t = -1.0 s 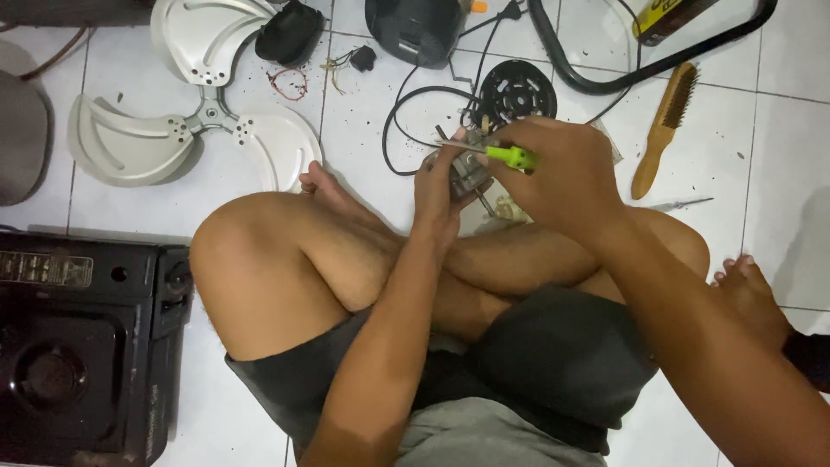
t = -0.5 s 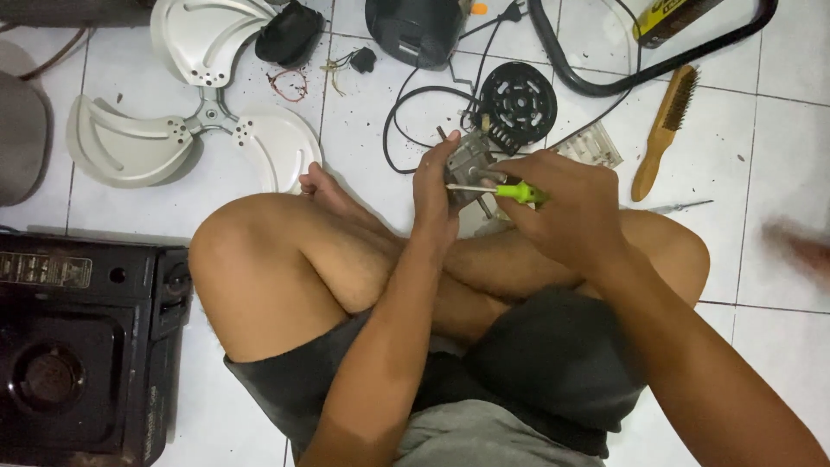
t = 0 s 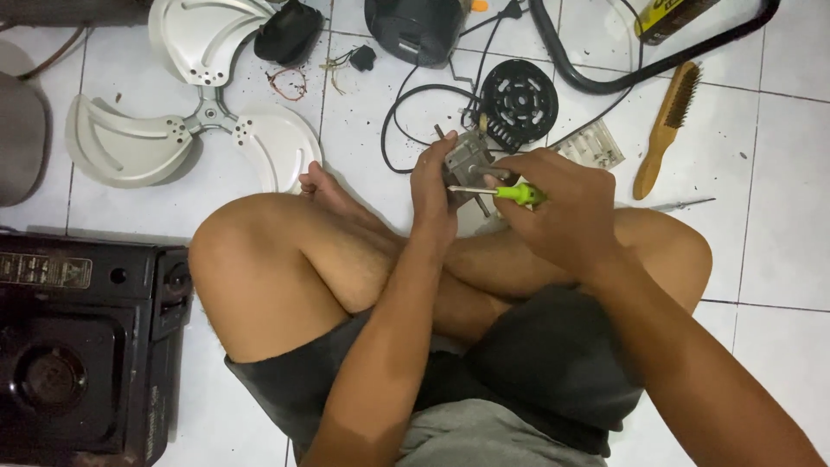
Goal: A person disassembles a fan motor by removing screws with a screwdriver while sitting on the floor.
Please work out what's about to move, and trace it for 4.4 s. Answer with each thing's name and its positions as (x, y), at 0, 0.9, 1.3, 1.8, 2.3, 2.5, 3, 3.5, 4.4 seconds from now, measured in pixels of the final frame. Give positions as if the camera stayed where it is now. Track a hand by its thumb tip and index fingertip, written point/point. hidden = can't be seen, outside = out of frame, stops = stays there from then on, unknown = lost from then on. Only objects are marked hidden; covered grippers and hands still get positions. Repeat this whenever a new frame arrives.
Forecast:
green-handled screwdriver: (507, 193) (507, 207) (511, 210) (509, 210) (527, 211) (610, 177) (599, 170) (603, 165) (563, 200)
gray metal fan motor: (468, 165) (466, 160) (462, 164) (464, 164) (464, 166) (467, 164) (469, 174) (470, 172) (472, 181)
left hand: (450, 129)/(448, 142) (450, 118)/(451, 136) (448, 117)/(448, 135) (448, 119)/(448, 136) (449, 118)/(448, 137) (450, 134)/(462, 139) (461, 133)/(450, 146) (462, 127)/(451, 142) (460, 138)/(474, 144)
right hand: (489, 186)/(495, 168) (496, 215)/(511, 204) (505, 217)/(516, 213) (502, 217)/(515, 211) (520, 216)/(532, 212) (603, 187)/(621, 175) (603, 181)/(610, 173) (608, 174)/(615, 168) (564, 174)/(550, 172)

